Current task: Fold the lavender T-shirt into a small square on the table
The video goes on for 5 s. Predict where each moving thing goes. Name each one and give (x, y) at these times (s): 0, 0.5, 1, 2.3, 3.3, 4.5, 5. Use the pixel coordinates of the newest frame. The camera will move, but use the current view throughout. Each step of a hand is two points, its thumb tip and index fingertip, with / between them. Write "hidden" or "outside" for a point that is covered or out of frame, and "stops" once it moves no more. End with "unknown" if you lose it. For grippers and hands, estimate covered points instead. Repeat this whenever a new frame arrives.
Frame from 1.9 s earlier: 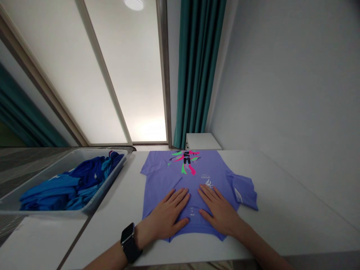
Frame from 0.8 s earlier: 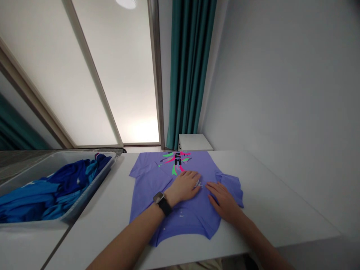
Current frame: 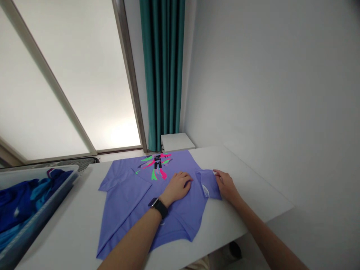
left hand: (190, 183)/(193, 182) (189, 182)/(193, 181) (188, 178)/(192, 176) (188, 181)/(189, 168) (181, 183)/(185, 179) (185, 205)/(190, 191) (184, 204)/(190, 190)
right hand: (217, 177)/(213, 172) (211, 177)/(210, 176) (214, 170)/(210, 167) (193, 164)/(193, 165) (198, 167)/(195, 164) (182, 170)/(178, 171) (197, 162)/(196, 164)

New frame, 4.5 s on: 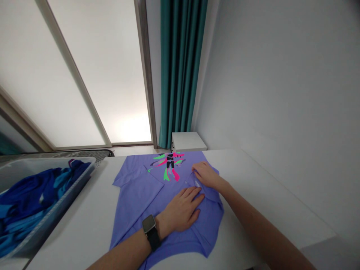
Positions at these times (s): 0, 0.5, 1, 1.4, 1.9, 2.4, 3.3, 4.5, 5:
left hand: (200, 212)/(205, 197) (199, 211)/(205, 197) (197, 172)/(201, 167) (204, 163)/(205, 164) (200, 163)/(201, 161) (199, 163)/(201, 160) (198, 163)/(200, 160) (230, 259)/(237, 232) (204, 192)/(205, 188)
right hand: (196, 173)/(192, 173) (212, 165)/(210, 167) (207, 165)/(205, 167) (208, 164)/(206, 164) (210, 167)/(207, 163) (223, 187)/(216, 186) (233, 200)/(224, 193) (236, 204)/(227, 197) (234, 204)/(231, 198)

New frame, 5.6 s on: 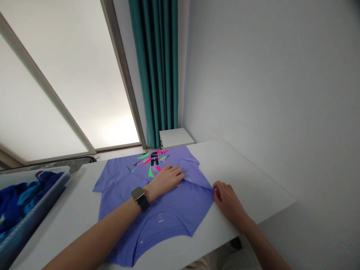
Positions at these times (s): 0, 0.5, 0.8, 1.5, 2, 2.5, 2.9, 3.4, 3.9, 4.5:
left hand: (181, 179)/(180, 180) (169, 178)/(172, 176) (175, 210)/(183, 197) (173, 218)/(180, 201) (172, 218)/(180, 200) (174, 199)/(178, 181) (176, 199)/(178, 181) (176, 199)/(178, 182) (173, 186)/(177, 176) (180, 156)/(180, 154)
right hand: (217, 192)/(214, 193) (198, 174)/(193, 175) (181, 169)/(175, 171) (175, 179)/(171, 182) (171, 173)/(166, 174) (190, 155)/(188, 154) (183, 156)/(184, 157) (187, 152)/(185, 153) (199, 157)/(195, 159) (197, 161)/(196, 162)

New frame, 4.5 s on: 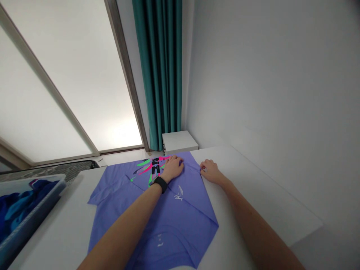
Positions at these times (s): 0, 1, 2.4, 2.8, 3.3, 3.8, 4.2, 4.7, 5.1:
left hand: (183, 164)/(183, 161) (180, 165)/(186, 158) (187, 162)/(188, 162) (202, 183)/(203, 170) (205, 201)/(207, 184) (204, 201)/(207, 186) (205, 203)/(207, 187) (205, 203)/(207, 187) (211, 213)/(211, 193)
right hand: (202, 170)/(200, 170) (202, 168)/(199, 169) (201, 167)/(197, 162) (202, 167)/(198, 164) (205, 172)/(203, 169) stops

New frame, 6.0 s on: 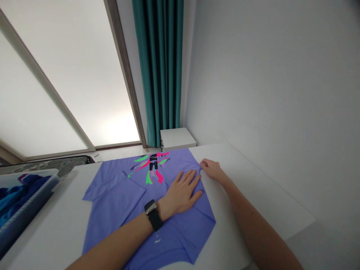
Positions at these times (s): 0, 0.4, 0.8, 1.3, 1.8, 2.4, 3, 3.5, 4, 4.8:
left hand: (201, 194)/(201, 178) (196, 192)/(195, 177) (174, 166)/(175, 159) (183, 192)/(186, 175) (183, 214)/(189, 193) (183, 219)/(191, 198) stops
right hand: (201, 164)/(200, 166) (203, 163)/(201, 162) (194, 172)/(189, 170) (193, 171)/(189, 168) (195, 168)/(191, 165) (198, 191)/(195, 190) (215, 216)/(213, 220) (217, 217)/(213, 217) (216, 213)/(212, 220) (194, 186)/(190, 173)

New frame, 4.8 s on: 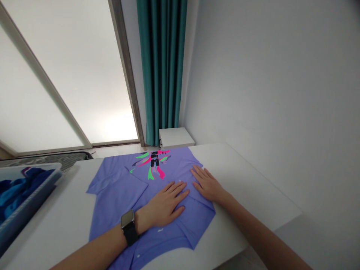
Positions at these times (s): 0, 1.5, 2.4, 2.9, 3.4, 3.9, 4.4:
left hand: (184, 209)/(191, 193) (184, 198)/(189, 181) (193, 173)/(193, 163) (193, 174)/(193, 163) (193, 176)/(193, 164) (199, 176)/(199, 165) (203, 185)/(202, 172)
right hand: (194, 182)/(190, 170) (195, 181)/(193, 169) (200, 176)/(194, 168) (196, 187)/(192, 175) (205, 168)/(199, 165) (202, 163)/(200, 165) (203, 165)/(201, 165)

